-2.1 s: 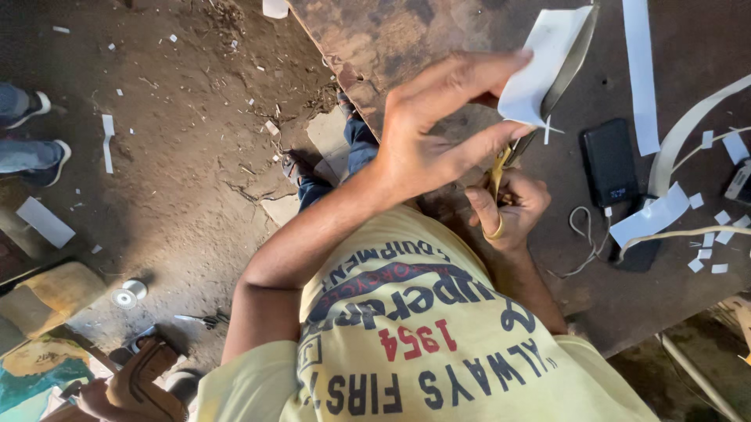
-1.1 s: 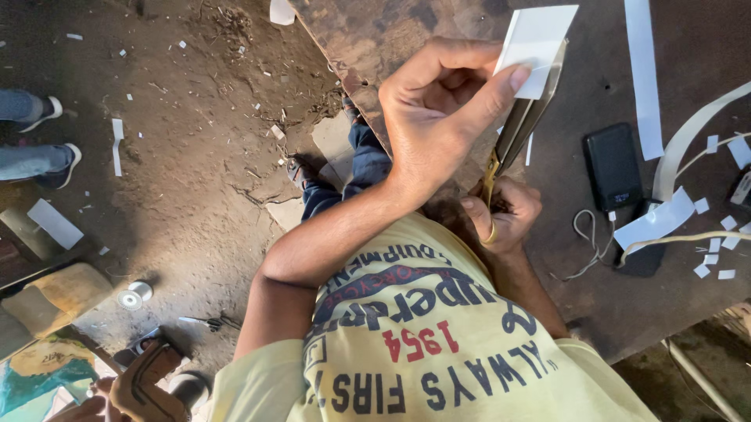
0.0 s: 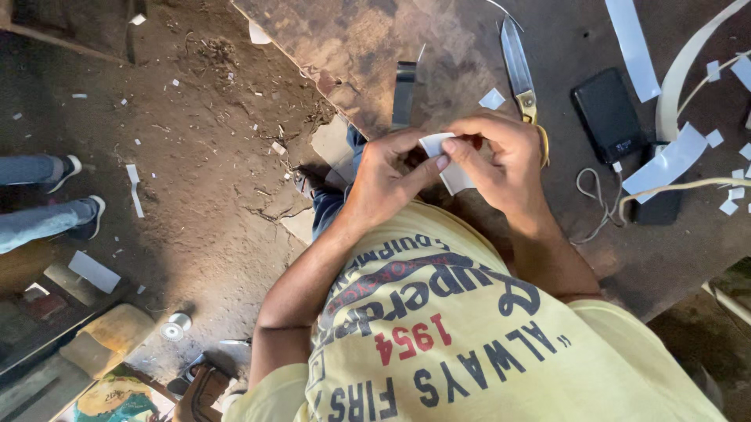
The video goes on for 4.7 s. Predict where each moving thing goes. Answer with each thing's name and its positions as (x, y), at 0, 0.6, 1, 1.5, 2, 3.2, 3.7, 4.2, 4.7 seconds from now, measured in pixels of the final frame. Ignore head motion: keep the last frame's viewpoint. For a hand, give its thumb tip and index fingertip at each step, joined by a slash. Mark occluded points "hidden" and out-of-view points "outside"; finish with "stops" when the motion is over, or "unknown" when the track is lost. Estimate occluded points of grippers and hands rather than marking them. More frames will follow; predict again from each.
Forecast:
white insulation paper strip: (449, 162) (443, 194) (426, 201) (425, 212) hidden hidden (413, 209) (418, 208) (419, 208)
left hand: (445, 162)/(446, 145) (412, 185)/(421, 167) (412, 211)/(417, 193) (414, 224)/(415, 211) (415, 207)/(406, 198) (589, 317)/(611, 310) (399, 199)/(401, 194) (400, 199)/(403, 197) (405, 202)/(409, 196)
right hand: (446, 142)/(450, 130) (441, 170)/(434, 168) (433, 199)/(433, 190) (430, 212)/(429, 204) (420, 205)/(421, 199) unknown

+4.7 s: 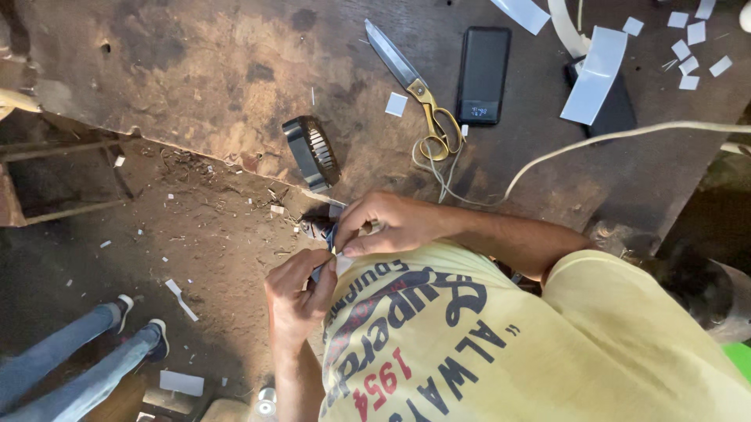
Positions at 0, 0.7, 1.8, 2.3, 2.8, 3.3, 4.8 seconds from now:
white insulation paper strip: (341, 263) (341, 261) (341, 258) (346, 251) (340, 245) (345, 244) hidden
left hand: (327, 261)/(327, 256) (323, 261)/(322, 258) (329, 262)/(326, 252) (330, 255)/(329, 244) (322, 249)/(322, 240) (333, 249)/(331, 240) (338, 243)/(328, 240)
right hand: (348, 255)/(342, 253) (350, 253)/(340, 248) (351, 253)/(347, 246) (354, 243)/(352, 236) (352, 237)/(348, 230) (353, 239)/(350, 230) (355, 232)/(348, 224)

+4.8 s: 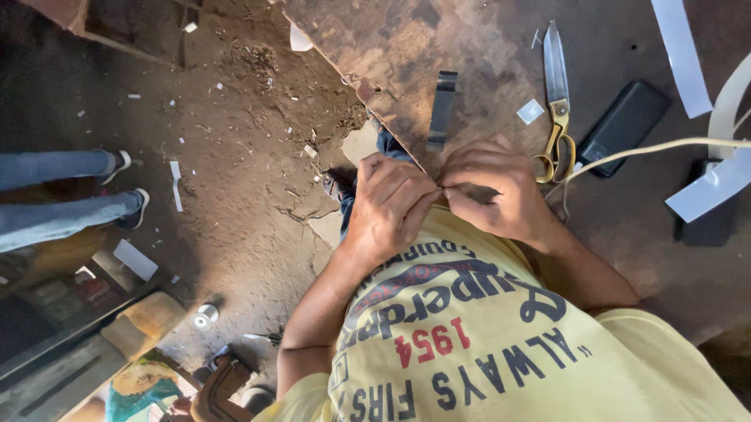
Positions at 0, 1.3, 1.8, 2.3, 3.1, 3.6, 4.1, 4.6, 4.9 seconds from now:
gold-handled scissors: (559, 110) (559, 110) (559, 110) (559, 110) (559, 110) (559, 110) (547, 122) (559, 123) (460, 186)
black motor stator: (441, 110) (458, 107) (446, 83) (430, 52) stops
white insulation paper strip: hidden (420, 166) (438, 138) (449, 106) (431, 108) (411, 128) (420, 128) (415, 119) (405, 113)
small white paper square: (530, 111) (530, 111) (500, 119) (473, 126) (395, 159) (389, 141) (394, 139) (391, 131) (383, 127)
left hand: (434, 195)/(430, 187) (367, 179)/(367, 178) (388, 164)/(393, 157) (403, 131)/(420, 113) (398, 158)/(401, 149) (397, 143)/(393, 132) (399, 142)/(395, 133) (392, 134)/(389, 127) (383, 129)/(379, 123)
right hand: (450, 192)/(450, 181) (443, 155)/(473, 63) unknown

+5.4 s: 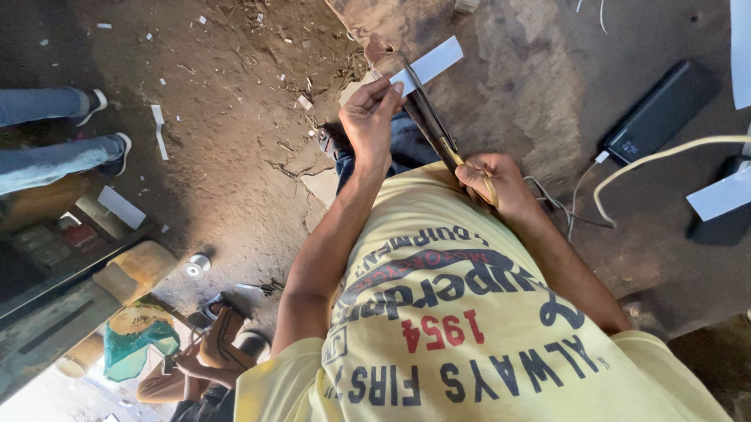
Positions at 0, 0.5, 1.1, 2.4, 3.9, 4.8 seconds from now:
gold-handled scissors: (448, 147) (447, 148) (484, 130) (460, 148) (451, 150) (472, 147)
white insulation paper strip: (427, 66) (426, 40) (426, 40) (410, 89) (415, 77) (413, 73)
left hand: (397, 87)/(391, 79) (397, 89)/(392, 81) (429, 104)/(432, 90) (393, 105)/(383, 94) (396, 94)/(390, 82) (400, 119)/(414, 102)
right hand: (457, 168)/(469, 189) (446, 178)/(465, 191) (482, 167)/(496, 182) (471, 178)/(483, 194) (458, 184)/(479, 196) (469, 177)/(488, 192)

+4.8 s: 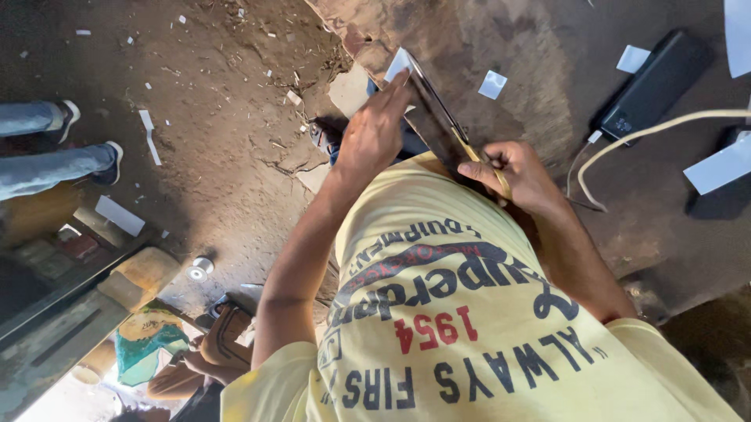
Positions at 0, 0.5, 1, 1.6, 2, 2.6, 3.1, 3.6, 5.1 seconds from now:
gold-handled scissors: (462, 141) (446, 146) (455, 141) (450, 140) (448, 138) (576, 37) outside outside hidden
black motor stator: outside outside outside outside outside outside outside outside (459, 50)
white insulation paper strip: (399, 66) (386, 87) (388, 80) (403, 68) (403, 69) (464, 82) (465, 111) (512, 102) (487, 85)
small white paper square: (493, 84) (493, 84) (493, 84) (493, 84) (493, 84) (493, 84) (493, 84) (585, 39) (635, 41)
left hand: (389, 114)/(402, 95) (374, 99)/(371, 86) (376, 91)/(369, 81) (390, 79)/(384, 68) (391, 80)/(384, 69) (451, 87)/(459, 68) (459, 112)/(464, 93) (502, 105)/(510, 87) (437, 57)/(426, 15)
right hand: (462, 171)/(482, 186) (453, 177)/(479, 193) (475, 178)/(485, 194) (459, 171)/(487, 185) (444, 181)/(479, 186) (531, 84)/(552, 102) (516, 57)/(515, 31) (555, 72)/(556, 49) (484, 104)/(488, 86)

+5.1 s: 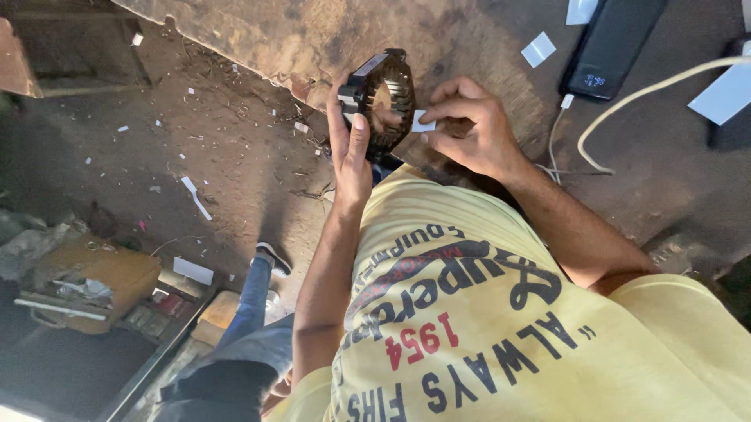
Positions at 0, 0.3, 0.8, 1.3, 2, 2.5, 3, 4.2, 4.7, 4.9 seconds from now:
black motor stator: (380, 103) (388, 98) (386, 101) (388, 99) (390, 96) (383, 98) (384, 96) (368, 128) (371, 124) (375, 124)
white insulation paper strip: (424, 121) (418, 119) (419, 116) (416, 110) (414, 109) (404, 107) (403, 109) (396, 114) (398, 112) (402, 112)
small white paper square: hidden hidden hidden hidden hidden (461, 117) (395, 167) (400, 139) stops
left hand: (359, 117)/(348, 77) (378, 111)/(364, 69) (372, 97)/(362, 63) (378, 89)/(361, 50) (379, 93)/(359, 53) (373, 104)/(360, 57) (371, 96)/(356, 46) (362, 165)/(326, 118) (371, 168)/(334, 117) (377, 173)/(341, 117)
right hand: (427, 138)/(426, 120) (425, 129)/(427, 118) (430, 120)/(430, 114) (422, 121)/(425, 109) (431, 103)/(438, 84) (464, 127)/(472, 115) (406, 194)/(400, 183) (410, 140)/(412, 138) (412, 141)/(416, 126) (413, 139)/(419, 112)

